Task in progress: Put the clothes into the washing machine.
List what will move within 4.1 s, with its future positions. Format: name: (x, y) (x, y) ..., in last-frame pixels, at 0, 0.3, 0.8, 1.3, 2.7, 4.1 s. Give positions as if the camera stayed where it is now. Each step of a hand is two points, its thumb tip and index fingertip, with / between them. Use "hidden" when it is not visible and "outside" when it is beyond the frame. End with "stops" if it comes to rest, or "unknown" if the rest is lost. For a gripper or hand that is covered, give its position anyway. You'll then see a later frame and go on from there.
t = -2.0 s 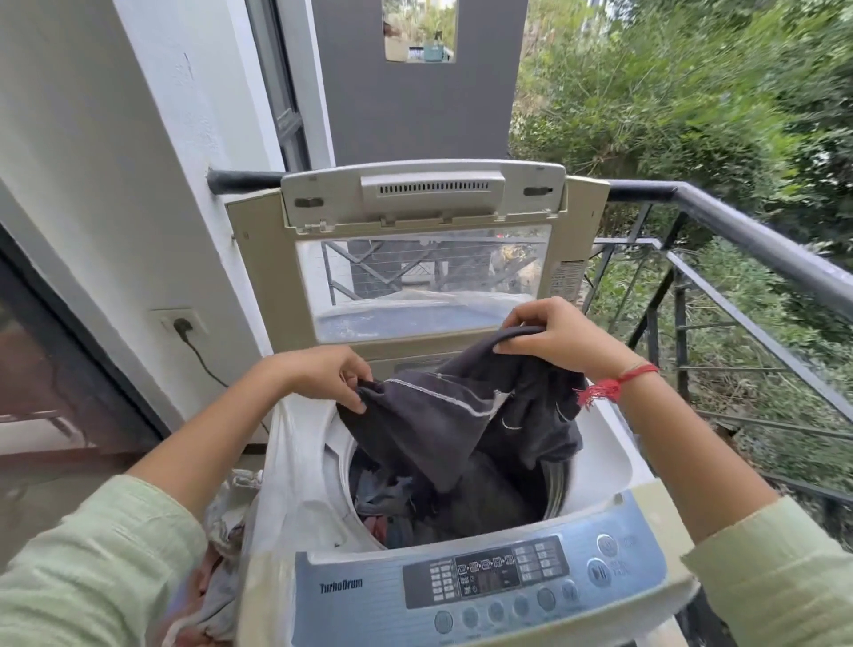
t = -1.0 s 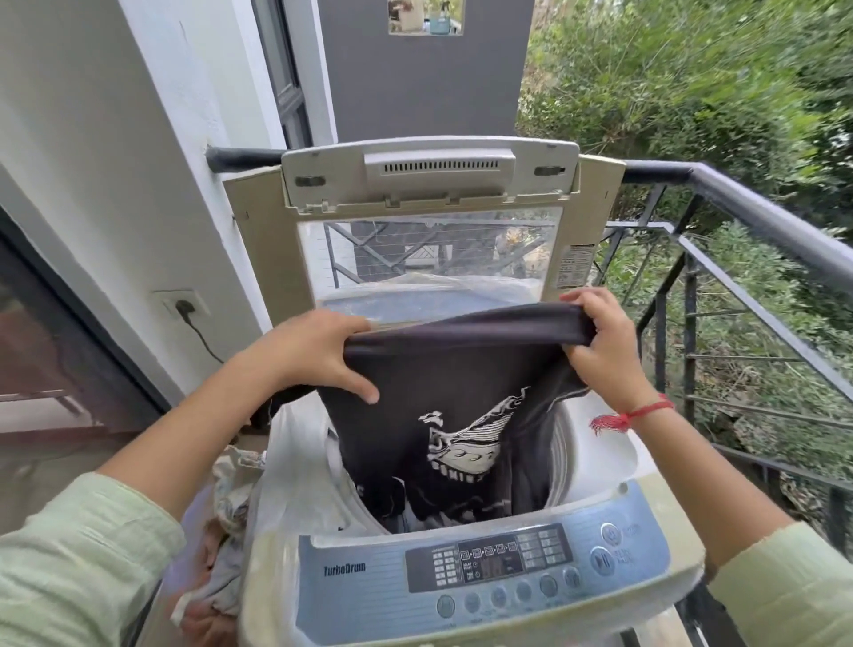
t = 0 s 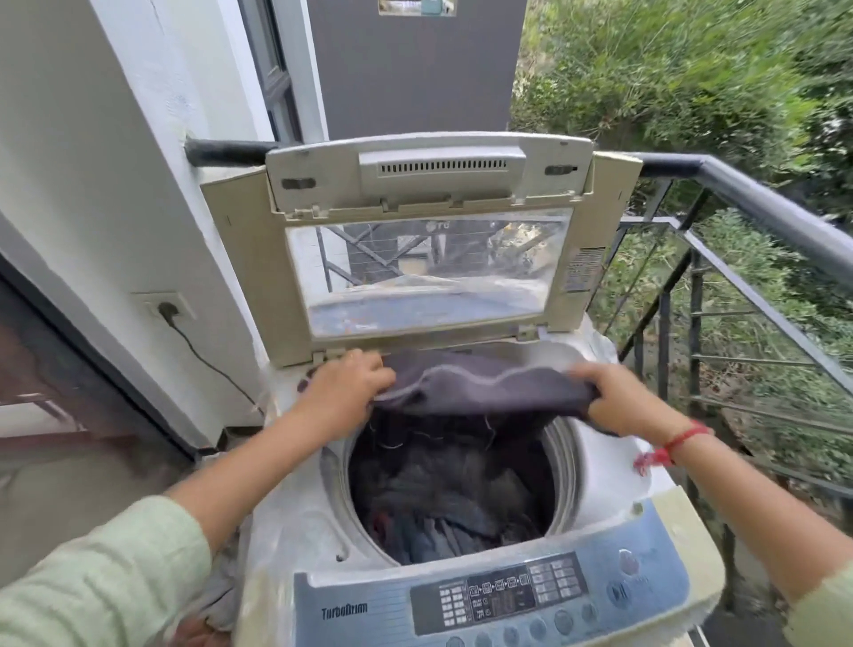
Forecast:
black printed T-shirt: (460, 398) (454, 494) (445, 499) (413, 516) stops
white towel: hidden hidden hidden hidden (266, 473) (25, 337)
brown checkered cloth: hidden hidden hidden (200, 493) (248, 506) outside
left hand: (359, 405)/(378, 399) (414, 546)/(388, 524) (414, 497)/(404, 496) (170, 460)/(184, 457) (236, 512)/(229, 502) outside
right hand: (584, 419)/(559, 413) (507, 539)/(522, 523) (509, 512)/(513, 512) (356, 440)/(346, 437) (270, 496)/(281, 476) (146, 320)/(150, 319)

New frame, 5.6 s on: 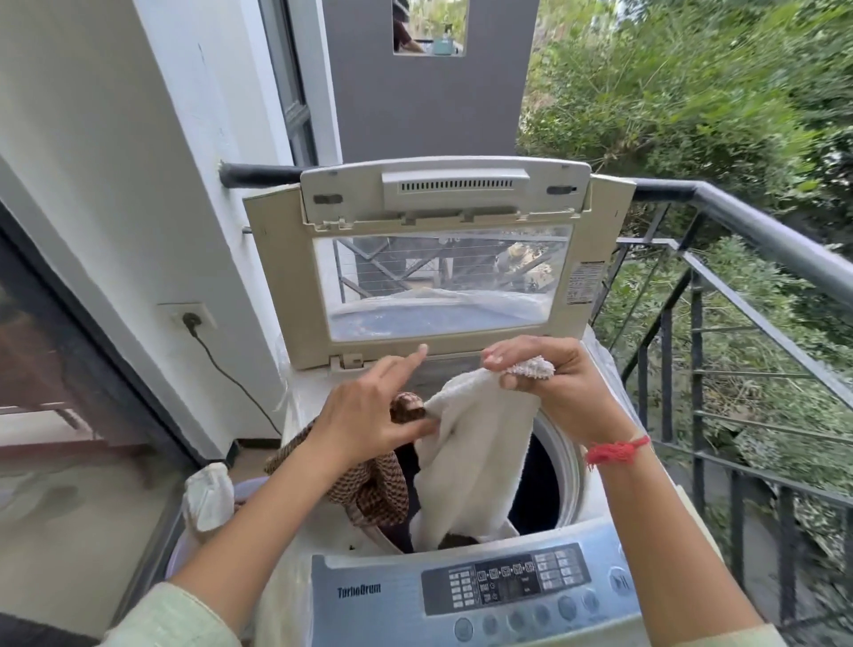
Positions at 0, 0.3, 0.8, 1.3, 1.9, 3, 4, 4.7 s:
white towel: (473, 454) (479, 459) (455, 487) (455, 422) (443, 511) (443, 511) (443, 511) hidden
brown checkered cloth: (363, 478) (367, 486) (341, 515) (370, 454) (392, 478) (447, 447) (442, 507) (442, 507)
left hand: (439, 421)/(434, 375) (402, 394)/(397, 390) (372, 488)/(373, 484) (386, 363)/(386, 358) (385, 439)/(377, 428) (388, 405)/(396, 408) (396, 471)/(405, 448) (52, 576)/(63, 577)
right hand: (490, 391)/(490, 372) (496, 398)/(500, 370) (496, 483)/(494, 454) (571, 360)/(543, 335) (438, 483)/(423, 420) (529, 398)/(515, 387) (460, 467)/(449, 454) (143, 515)/(136, 509)

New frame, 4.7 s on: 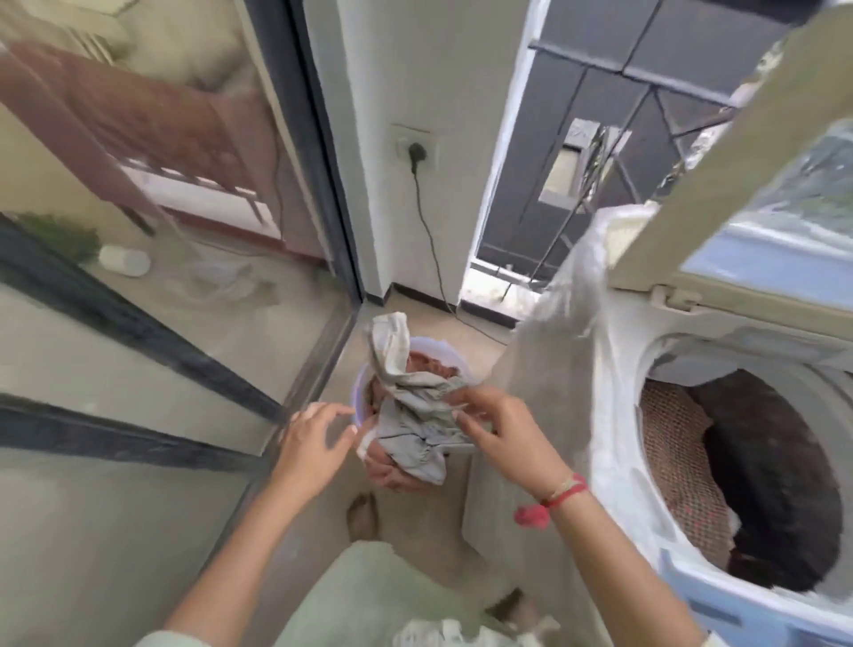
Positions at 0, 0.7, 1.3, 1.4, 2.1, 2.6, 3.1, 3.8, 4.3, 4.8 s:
light grey trousers: (416, 407) (416, 407) (421, 374) (422, 360) (444, 336) (637, 368) outside (749, 447) (689, 440) (614, 436)
left hand: (354, 424)/(349, 418) (400, 469)/(404, 441) (403, 381)/(409, 367) (405, 353)/(415, 341) (411, 399)/(398, 279) (543, 251)/(555, 249) outside (716, 440)/(765, 427) (839, 428)/outside (497, 470)/(506, 369)
right hand: (456, 413)/(443, 401) (447, 443)/(439, 421) (456, 398)/(454, 385) (459, 378)/(462, 363) (513, 227)/(516, 198) outside outside outside outside (566, 427)/(602, 328)

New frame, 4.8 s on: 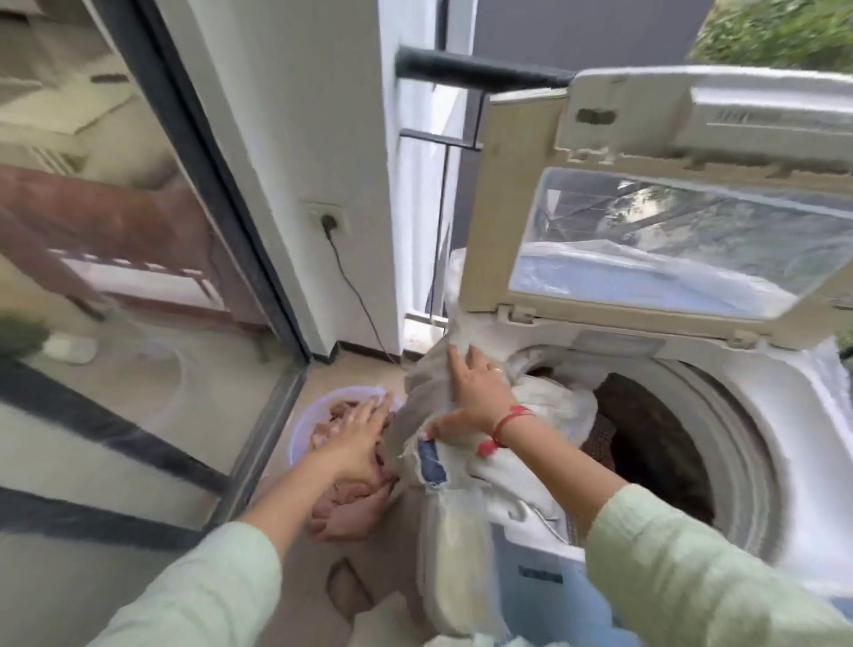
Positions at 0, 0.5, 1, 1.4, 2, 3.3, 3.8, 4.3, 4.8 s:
light grey trousers: (486, 440) (482, 423) (577, 463) (575, 478) (580, 482) (547, 504) (567, 508) (588, 478) (588, 478)
left hand: (381, 486)/(386, 391) (416, 403)/(428, 386) (561, 436)/(559, 408) (524, 446)/(523, 409) (542, 480)/(534, 411) (524, 547)/(508, 465) (534, 504)/(527, 465) (635, 453)/(638, 430) (392, 440)/(390, 420)
right hand: (422, 431)/(455, 344) (515, 444)/(547, 426) (658, 492)/(641, 464) (589, 466)/(566, 441) (627, 481)/(603, 422) (558, 503)/(547, 462) (590, 502)/(579, 474) (707, 452)/(697, 413) (495, 449)/(487, 417)

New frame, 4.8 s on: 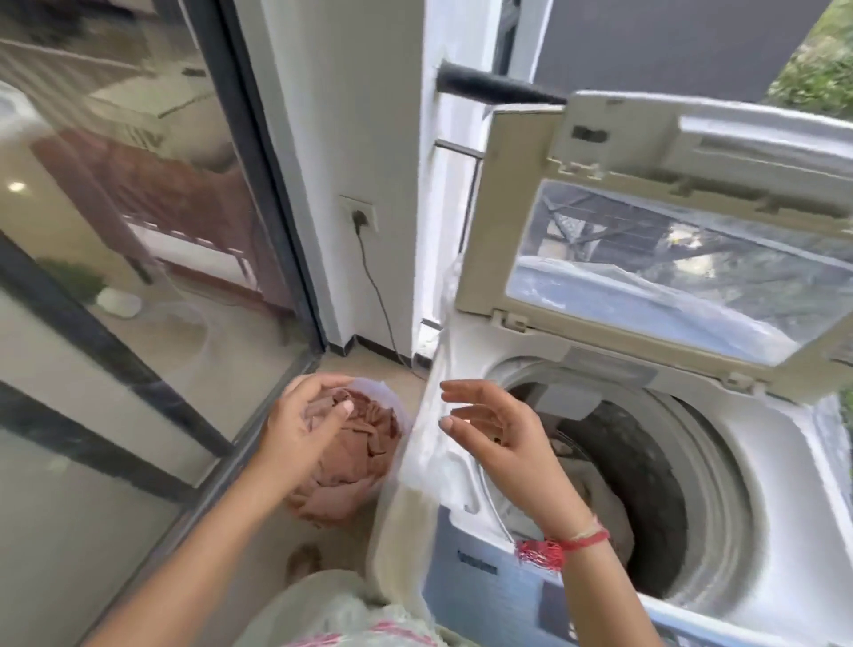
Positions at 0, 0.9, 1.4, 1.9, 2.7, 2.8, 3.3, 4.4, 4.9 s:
rust-orange garment: (346, 454) (346, 454) (336, 446) (331, 437) (253, 286) (243, 270) (207, 219) (222, 231) (170, 233)
left hand: (356, 405)/(357, 385) (256, 404)/(268, 398) (302, 450)/(302, 424) (292, 454)/(286, 453) (235, 217)/(241, 224) (223, 184)/(233, 188) (202, 113)/(206, 107) (187, 162)/(218, 188) (201, 130)/(181, 151)
right hand: (441, 421)/(440, 392) (322, 395)/(322, 386) (342, 456)/(361, 449) (351, 432)/(350, 432) (305, 255)/(367, 199) (327, 238)/(373, 174) (297, 143)/(312, 123) (316, 102)/(334, 64) (199, 176)/(226, 152)

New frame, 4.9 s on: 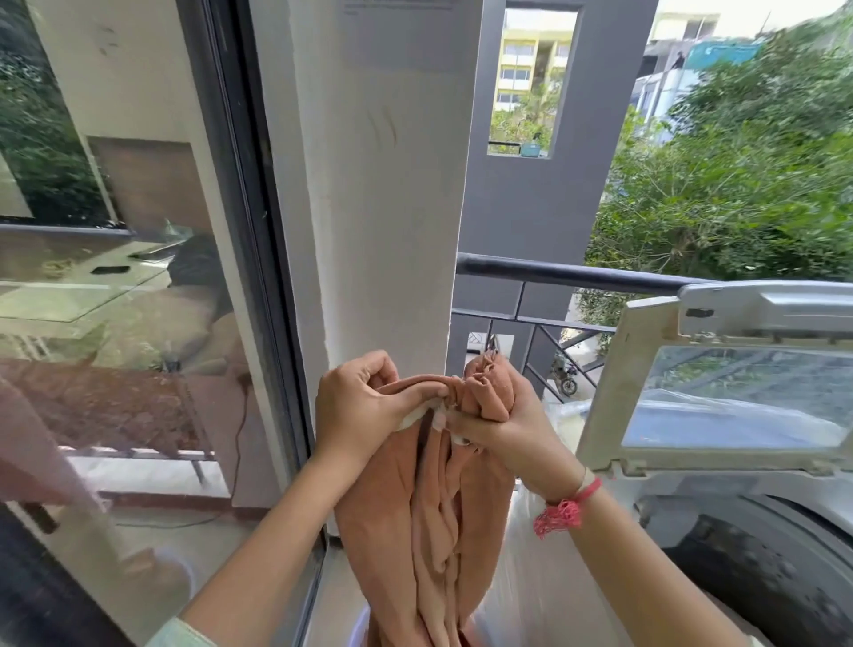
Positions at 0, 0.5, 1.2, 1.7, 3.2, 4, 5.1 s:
rust-orange garment: (426, 500) (468, 438) (584, 499) outside (609, 628) (684, 632) (731, 586)
left hand: (447, 381)/(391, 400) (469, 465)/(434, 377) (615, 493)/(622, 411) outside/(698, 513) (559, 615)/(562, 591) outside/(544, 558) (852, 614)/(789, 547)
right hand: (437, 425)/(462, 395) (511, 349)/(533, 302) (604, 423)/(619, 403) outside (675, 619)/(652, 592) (697, 557)/(671, 525) outside/(837, 528)

